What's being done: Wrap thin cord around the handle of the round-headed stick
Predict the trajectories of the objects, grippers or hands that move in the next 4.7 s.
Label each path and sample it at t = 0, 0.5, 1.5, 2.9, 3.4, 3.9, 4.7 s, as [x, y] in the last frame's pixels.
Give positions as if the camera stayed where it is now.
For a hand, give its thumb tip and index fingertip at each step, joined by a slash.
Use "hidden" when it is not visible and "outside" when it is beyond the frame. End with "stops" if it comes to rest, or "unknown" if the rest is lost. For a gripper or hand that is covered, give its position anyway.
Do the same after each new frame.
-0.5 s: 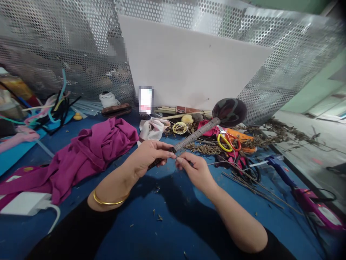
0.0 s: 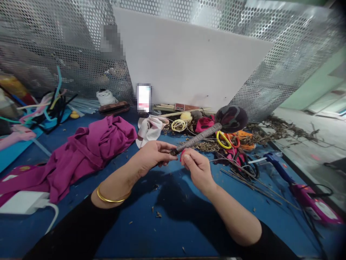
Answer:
round-headed stick with wrapped handle: [178, 150] [179, 151] [181, 160] [174, 152] [178, 149] [178, 146] [183, 150]
thin cord: [212, 161] [211, 161] [184, 157] [209, 140] [197, 160] [180, 156] [211, 160]
left hand: [178, 159]/[178, 150] [176, 158]/[176, 154] [176, 164]/[179, 161] [169, 157]/[174, 152] [177, 158]/[177, 150] [177, 154]/[176, 149] [179, 159]/[181, 154]
right hand: [183, 155]/[184, 168] [182, 159]/[182, 171] [185, 149]/[182, 156] [252, 128]/[247, 131] [211, 137]/[210, 138] [184, 156]/[180, 165] [184, 162]/[186, 176]

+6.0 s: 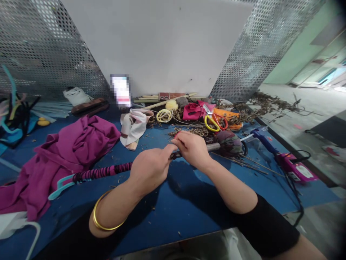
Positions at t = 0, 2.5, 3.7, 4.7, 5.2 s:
round-headed stick with wrapped handle: [175, 155] [159, 139] [166, 151] [175, 153] [160, 142]
thin cord: [176, 149] [162, 150] [170, 148] [174, 149] [194, 125]
left hand: [168, 158]/[173, 152] [157, 147]/[160, 142] [163, 154]/[167, 152] [168, 156]/[173, 154] [154, 147]/[159, 142]
right hand: [173, 140]/[177, 147] [164, 153]/[164, 161] [175, 142]/[175, 152] [171, 143]/[172, 152] [235, 112]/[232, 119]

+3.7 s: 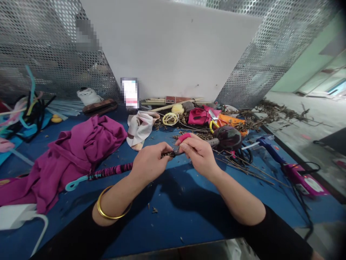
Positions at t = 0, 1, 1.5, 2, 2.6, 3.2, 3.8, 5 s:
round-headed stick with wrapped handle: [172, 154] [180, 156] [166, 145] [170, 147] [168, 142] [174, 146] [175, 157] [182, 159]
thin cord: [176, 151] [180, 152] [201, 130] [195, 151] [173, 152] [207, 154] [179, 152] [182, 154]
left hand: [168, 157]/[172, 155] [174, 158]/[178, 157] [160, 148]/[165, 144] [169, 154]/[168, 148] [168, 151]/[167, 145] [173, 153]/[173, 149] [173, 160]/[176, 159] [177, 163]/[181, 160]
right hand: [182, 145]/[182, 156] [178, 146]/[178, 155] [243, 119]/[239, 125] [221, 128]/[221, 128] [176, 152]/[176, 160] [175, 160]/[182, 171] [182, 147]/[181, 156] [179, 147]/[182, 152]

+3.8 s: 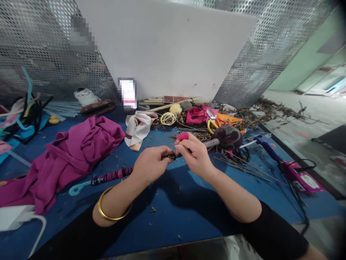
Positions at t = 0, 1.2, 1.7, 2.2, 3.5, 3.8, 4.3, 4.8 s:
round-headed stick with wrapped handle: [172, 156] [180, 159] [166, 146] [170, 151] [173, 148] [172, 154] [173, 157] [174, 157]
thin cord: [176, 152] [180, 153] [193, 138] [190, 154] [204, 154] [176, 151] stops
left hand: [171, 159]/[174, 158] [175, 162]/[179, 159] [160, 150]/[164, 145] [168, 158]/[169, 152] [171, 157]/[170, 151] [172, 159]/[173, 157] [167, 161]/[172, 155] [169, 160]/[170, 153]
right hand: [178, 146]/[178, 155] [176, 146]/[179, 151] [213, 136]/[213, 140] [219, 122]/[214, 128] [176, 158]/[181, 172] [180, 148]/[179, 159] [178, 147]/[177, 156] [179, 144]/[176, 153]

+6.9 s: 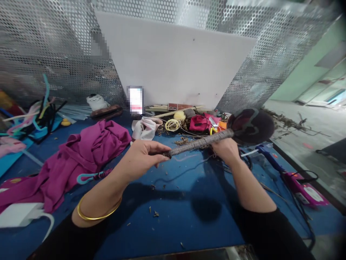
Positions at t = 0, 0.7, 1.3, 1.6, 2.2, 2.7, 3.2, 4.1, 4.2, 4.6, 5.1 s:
round-headed stick with wrapped handle: [173, 152] [174, 151] [178, 155] [179, 160] [183, 164] [185, 165] [187, 165] [173, 154] [173, 152] [175, 151] [178, 151]
thin cord: [189, 157] [209, 158] [208, 160] [184, 157] [184, 159] [185, 161] [186, 161] [196, 162] [197, 149] [199, 151] [210, 156]
left hand: [168, 158]/[172, 152] [174, 158]/[175, 152] [177, 160]/[176, 158] [178, 164]/[179, 162] [178, 167]/[180, 166] [179, 168]/[183, 164] [180, 167]/[185, 164] [170, 159]/[171, 154] [170, 157]/[172, 152] [173, 155]/[174, 151] [177, 157]/[177, 154]
right hand: [209, 140]/[209, 142] [184, 159]/[181, 169] [181, 166]/[184, 178] [188, 152]/[187, 162] [185, 151]/[183, 160] [184, 152]/[188, 164] [185, 152]/[185, 160] [231, 127]/[227, 134] [225, 133]/[223, 136] [176, 162]/[174, 161] [186, 163]/[187, 176]

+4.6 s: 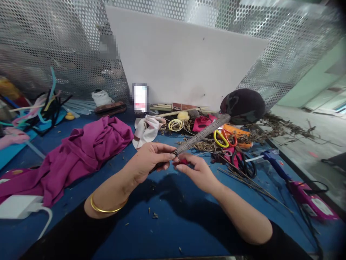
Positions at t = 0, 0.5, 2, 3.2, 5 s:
round-headed stick with wrapped handle: [178, 152] [182, 153] [181, 160] [184, 168] [169, 154]
thin cord: [203, 154] [216, 160] [221, 158] [189, 162] hidden
left hand: [176, 156]/[177, 151] [181, 158]/[180, 155] [182, 165]/[182, 163] [182, 171]/[183, 169] [165, 156]/[166, 154]
right hand: [179, 163]/[177, 162] [190, 166]/[190, 179] [196, 161]/[193, 173] [189, 154]/[190, 164] unknown

